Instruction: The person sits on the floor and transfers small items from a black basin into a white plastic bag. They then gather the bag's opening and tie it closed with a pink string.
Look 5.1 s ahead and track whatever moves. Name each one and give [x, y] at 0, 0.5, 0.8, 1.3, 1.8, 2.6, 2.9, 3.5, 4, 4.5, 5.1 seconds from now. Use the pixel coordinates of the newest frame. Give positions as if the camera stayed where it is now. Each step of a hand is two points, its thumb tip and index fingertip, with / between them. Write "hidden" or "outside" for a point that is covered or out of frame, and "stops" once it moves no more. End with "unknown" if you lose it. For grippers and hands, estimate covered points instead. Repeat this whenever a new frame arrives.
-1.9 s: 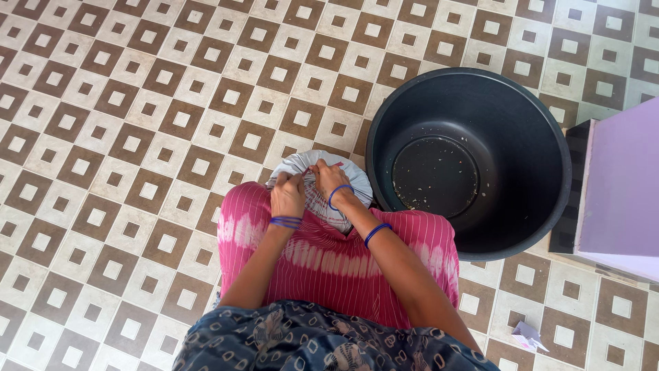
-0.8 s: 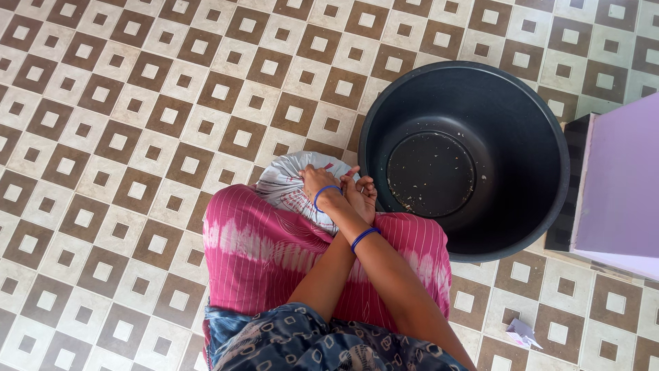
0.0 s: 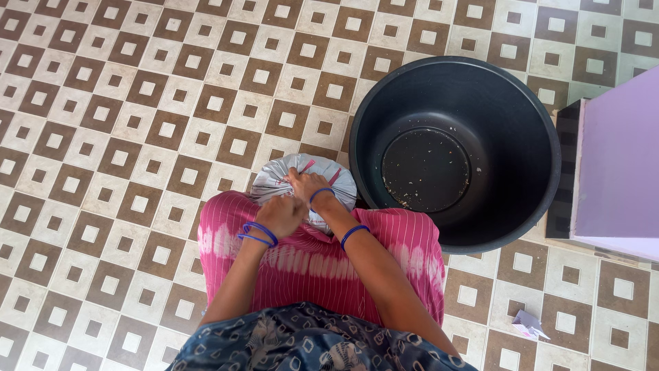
pink string: [308, 167] [309, 170] [310, 172] [312, 175] [315, 175] [305, 188] [308, 196] [314, 192] [312, 189] [310, 178] [309, 178]
left hand: [306, 209]/[301, 216] [345, 185]/[339, 169] [323, 168]/[310, 155] [319, 168]/[311, 163] [302, 169]/[297, 169] [294, 190]/[294, 190] [301, 198]/[299, 199] [308, 195]/[304, 189] [315, 191]/[310, 190] [309, 187]/[310, 190] [309, 190]/[307, 190]
right hand: [291, 184]/[296, 178] [292, 185]/[291, 176] [297, 186]/[297, 184] [298, 191]/[301, 188] [297, 180]/[304, 183] [312, 172]/[317, 179] [317, 171]/[321, 182] [315, 174]/[319, 188] [312, 174]/[323, 180] [306, 193]/[312, 187] [318, 193]/[321, 194]

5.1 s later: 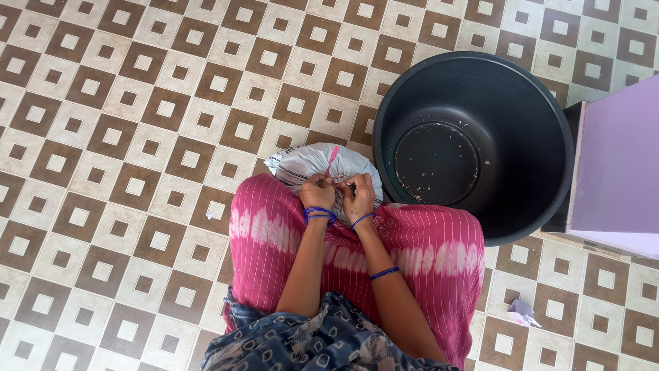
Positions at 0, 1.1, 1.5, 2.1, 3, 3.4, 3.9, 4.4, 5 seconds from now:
pink string: [333, 167] [338, 169] [338, 168] [342, 172] [341, 184] [347, 189] [353, 192] stops
left hand: [330, 179]/[328, 179] [333, 178]/[330, 179] [332, 178]/[331, 177] [336, 179]/[335, 179] [334, 181]/[335, 180] [343, 197]/[340, 189] [342, 194]/[342, 189] [340, 190]/[340, 183] [341, 189]/[343, 183]
right hand: [343, 183]/[346, 184] [350, 197]/[338, 189] [348, 198]/[343, 192] [346, 206]/[343, 177] [354, 186]/[347, 179] [361, 189]/[359, 181] [360, 194]/[360, 186] [356, 197]/[358, 194] [358, 202]/[362, 194]

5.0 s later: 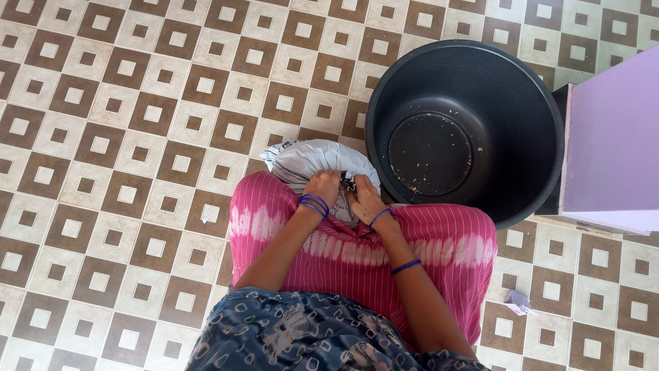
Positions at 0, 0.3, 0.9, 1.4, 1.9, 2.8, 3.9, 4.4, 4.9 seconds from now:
left hand: [334, 182]/[336, 176] [333, 186]/[336, 177] [330, 178]/[330, 176] [327, 177]/[328, 176] [341, 204]/[340, 196] [346, 182]/[348, 179] [347, 178]/[349, 174] [349, 179]/[350, 176] [356, 176]/[349, 175]
right hand: [352, 195]/[355, 186] [358, 194]/[361, 188] [355, 194]/[361, 196] [355, 196]/[356, 201] [354, 189]/[351, 191] [349, 188]/[345, 191] [348, 184]/[356, 184] [349, 186]/[354, 183] [346, 185]/[360, 184]

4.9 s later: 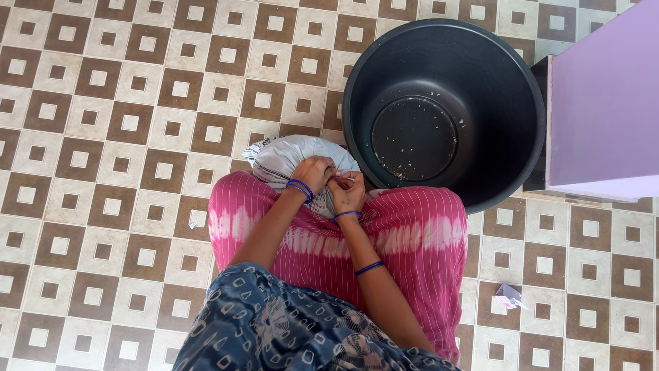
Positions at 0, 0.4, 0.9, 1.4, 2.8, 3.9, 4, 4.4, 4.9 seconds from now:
white plastic bag: [305, 171] [302, 171] [302, 170] [300, 171] [305, 177] [289, 187] [282, 186] [267, 184] [263, 179]
pink string: [336, 177] [329, 179] [319, 186] [318, 187] [328, 208] [238, 274] stops
left hand: [337, 170]/[331, 169] [337, 166]/[329, 167] [324, 177]/[327, 173] [321, 178]/[328, 174] [320, 170]/[320, 165] [294, 192]/[280, 152] [278, 184]/[267, 150] [259, 166]/[253, 147] [254, 145]/[249, 140]
right hand: [328, 180]/[343, 178] [328, 181]/[333, 174] [333, 183]/[333, 180] [333, 181]/[329, 179] [321, 196]/[324, 194] [343, 200]/[349, 178] [335, 200]/[343, 175] [327, 203]/[328, 168] [328, 208]/[327, 183]

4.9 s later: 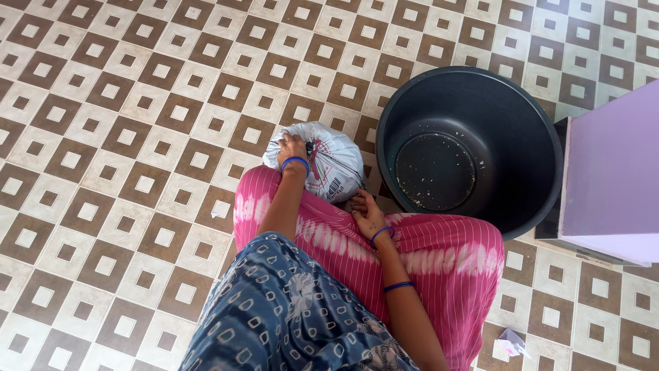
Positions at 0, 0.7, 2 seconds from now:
left hand: [298, 143]/[294, 138] [338, 191]/[336, 170] [360, 190]/[376, 163]
right hand: [355, 212]/[358, 190] [369, 202]/[371, 185] [393, 198]/[398, 184]

